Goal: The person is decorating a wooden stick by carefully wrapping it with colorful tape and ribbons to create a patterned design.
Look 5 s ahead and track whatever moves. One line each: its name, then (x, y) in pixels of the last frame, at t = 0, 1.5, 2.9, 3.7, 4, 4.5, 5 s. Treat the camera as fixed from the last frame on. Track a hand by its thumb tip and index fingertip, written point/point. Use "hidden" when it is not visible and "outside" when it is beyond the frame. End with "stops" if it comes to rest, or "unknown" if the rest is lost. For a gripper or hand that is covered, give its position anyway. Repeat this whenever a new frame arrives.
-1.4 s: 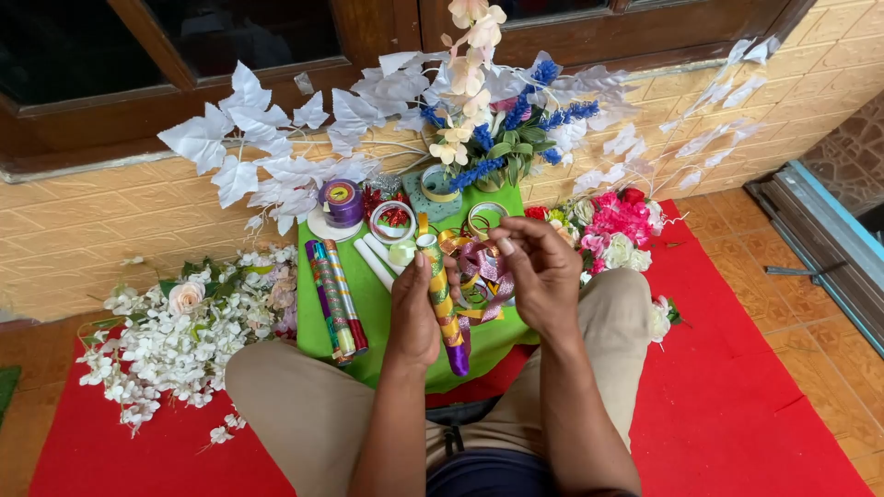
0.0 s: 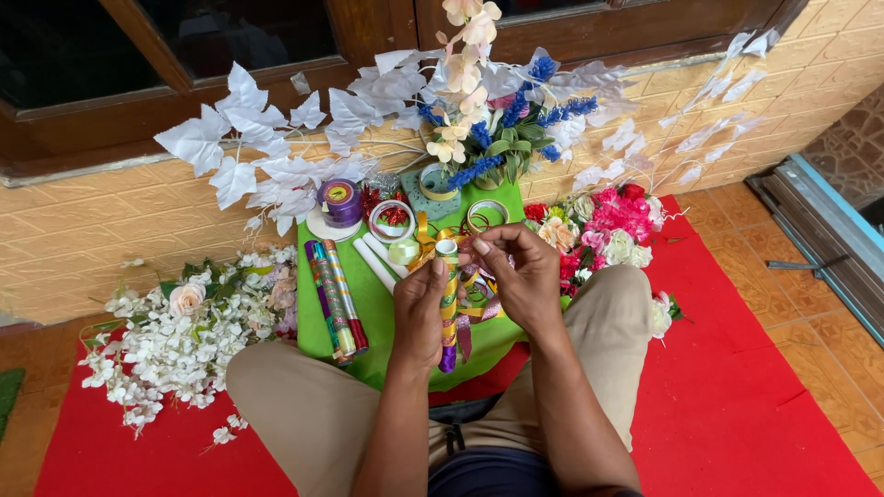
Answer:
ribbon-wrapped stick with purple tip: (447, 306) (456, 312) (458, 326) (460, 319) (460, 316) (461, 317) (472, 324)
copper glitter ribbon strip: (468, 253) (475, 264) (467, 264) (437, 247) (430, 248) (435, 257) (421, 266)
left hand: (440, 255)/(470, 254) (460, 267)/(475, 288) (453, 266)/(479, 294) (438, 262)/(473, 290) (433, 257)/(477, 297) (428, 259)/(482, 299) (435, 267)/(484, 279)
right hand: (466, 245)/(470, 239) (483, 258)/(478, 255) (473, 261)/(470, 251) (463, 266)/(461, 263) (461, 267)/(461, 265) (461, 271)/(460, 257) (463, 278)/(466, 244)

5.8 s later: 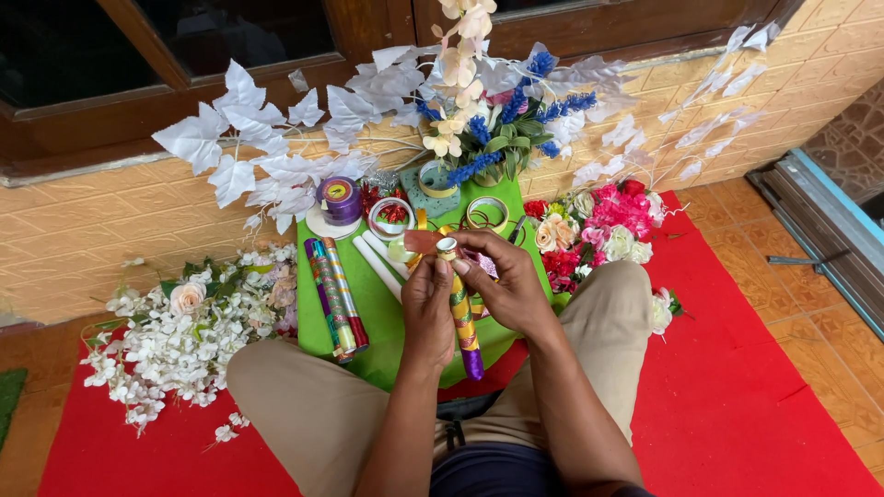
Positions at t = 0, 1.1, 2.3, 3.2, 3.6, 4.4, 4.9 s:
ribbon-wrapped stick with purple tip: (461, 309) (448, 289) (447, 287) (445, 292) (436, 288) (413, 270) (424, 265)
copper glitter ribbon strip: (423, 242) (378, 265) (387, 262) (414, 248) (406, 240) (352, 249) (368, 263)
left hand: (440, 258)/(458, 260) (403, 254)/(424, 274) (401, 270)/(394, 266) (410, 264)/(381, 260) (397, 255)/(386, 236) (349, 261)/(339, 243) (360, 260)/(359, 251)
right hand: (457, 263)/(450, 237) (438, 295)/(423, 233) (440, 292)/(434, 242) (427, 299)/(422, 254) (418, 301)/(412, 254) (449, 279)/(438, 264) (454, 276)/(454, 250)

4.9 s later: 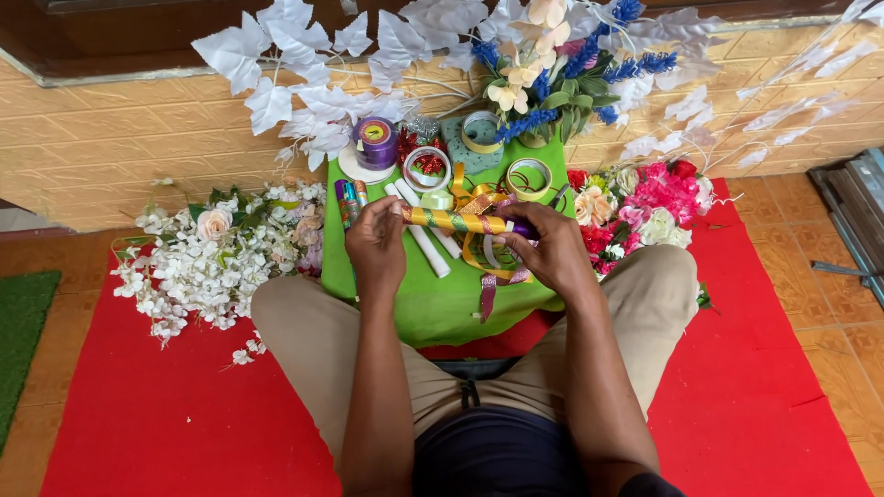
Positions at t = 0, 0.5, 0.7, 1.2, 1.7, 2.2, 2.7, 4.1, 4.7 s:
ribbon-wrapped stick with purple tip: (463, 222) (473, 220) (482, 212) (505, 232) (468, 218) (439, 214) (412, 215) (392, 247) (352, 233)
copper glitter ribbon strip: (403, 213) (419, 244) (438, 253) (486, 288) (475, 279) (461, 269) (447, 260) (449, 261) (418, 252)
left hand: (396, 208)/(396, 199) (408, 244)/(408, 235) (427, 255)/(428, 249) (485, 289)/(483, 281) (479, 283)/(476, 266) (468, 272)/(459, 257) (462, 266)/(444, 252) (447, 262)/(441, 256) (416, 251)/(405, 239)
right hand: (494, 238)/(498, 210) (551, 206)/(539, 191) (523, 219)/(511, 206) (512, 229)/(512, 211) (496, 233)/(493, 219) (484, 248)/(483, 236) (475, 258)/(474, 246) (453, 271)/(452, 257) (525, 236)/(520, 231)

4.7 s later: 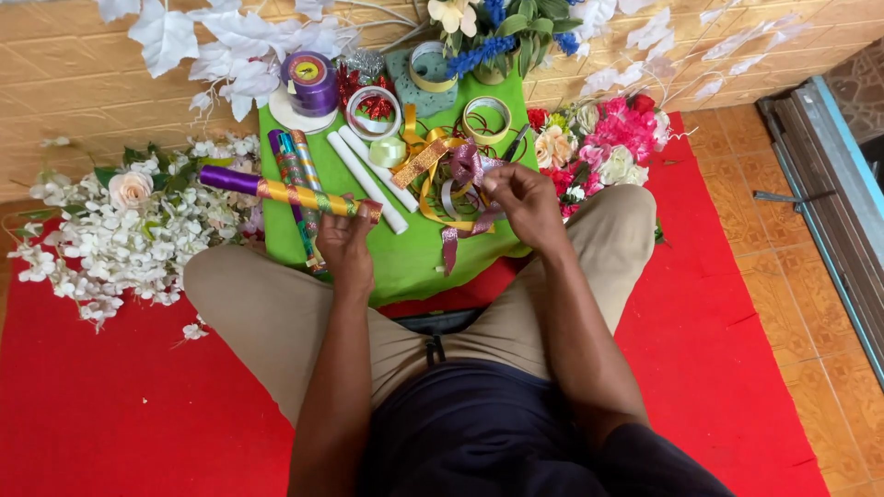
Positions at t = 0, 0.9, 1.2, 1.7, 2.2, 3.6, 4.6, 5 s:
ribbon-wrapped stick with purple tip: (290, 193) (318, 189) (310, 193) (317, 193) (321, 196) (331, 195) stops
copper glitter ribbon strip: (369, 210) (386, 217) (381, 216) (385, 217) (386, 219) (393, 221) stops
pink glitter ribbon: (474, 168) (474, 168) (426, 160) (463, 156) (463, 154) (475, 162) stops
left hand: (367, 209)/(353, 196) (386, 212)/(375, 201) (380, 210)/(368, 203) (384, 209)/(374, 207) (387, 213)/(376, 209) (392, 216)/(382, 209) (395, 214)/(385, 212) (395, 216)/(385, 216)
right hand: (483, 185)/(478, 180) (442, 269)/(433, 258) (451, 147)/(443, 129) (481, 169)/(477, 155) (467, 180)/(460, 171) (423, 257)/(423, 235) (412, 227)/(413, 190) (413, 236)/(411, 215)

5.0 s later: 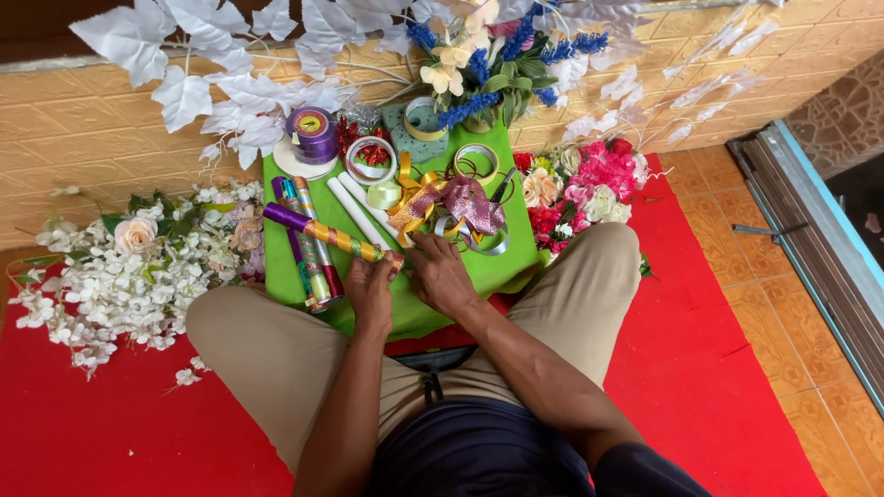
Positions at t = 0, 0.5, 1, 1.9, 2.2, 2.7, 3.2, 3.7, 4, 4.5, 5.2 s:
ribbon-wrapped stick with purple tip: (333, 236) (333, 237) (330, 238) (330, 239) (331, 238) (330, 237) (332, 238) (331, 237) (336, 231) (334, 241) (347, 250)
copper glitter ribbon strip: (392, 260) (391, 261) (390, 261) (390, 261) (390, 261) (390, 260) (391, 261) (390, 262) (395, 258) (397, 257) (411, 262)
copper glitter ribbon strip: (413, 208) (413, 208) (413, 208) (397, 168) (395, 168) (401, 209) stops
pink glitter ribbon: (470, 204) (470, 204) (468, 198) (454, 200) (450, 203) (436, 189) (429, 187) (438, 194) (464, 202) stops
left hand: (393, 255)/(384, 255) (392, 254)/(383, 255) (390, 255)/(381, 257) (390, 255)/(379, 256) (391, 254)/(382, 255) (391, 255)/(382, 254) (391, 255)/(382, 254) (391, 256)/(381, 254) (397, 251)/(386, 251) (398, 252)/(389, 248) (410, 262)/(407, 253)
right hand: (411, 273)/(408, 253) (422, 259)/(419, 246) (431, 228)/(426, 219) (422, 174)/(409, 158) (420, 175)/(412, 161) (423, 177)/(419, 168) (428, 178)/(422, 171) (437, 169)/(430, 157) (439, 219)/(433, 211) (413, 254)/(407, 245) (421, 250)/(420, 257)

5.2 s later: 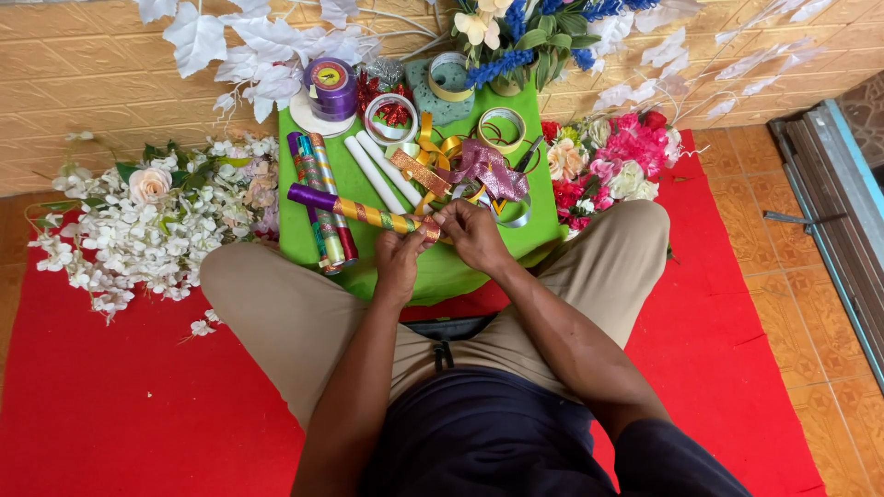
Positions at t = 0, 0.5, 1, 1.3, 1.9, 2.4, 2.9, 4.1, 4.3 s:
ribbon-wrapped stick with purple tip: (363, 213) (366, 214) (361, 203) (365, 195) (365, 200) (362, 202) (373, 189) (375, 205) (369, 207)
right hand: (439, 217)/(438, 224) (439, 222)/(439, 226) (427, 243)/(427, 235) (429, 236)/(430, 227) (430, 234)/(429, 224) (426, 241)/(427, 228) stops

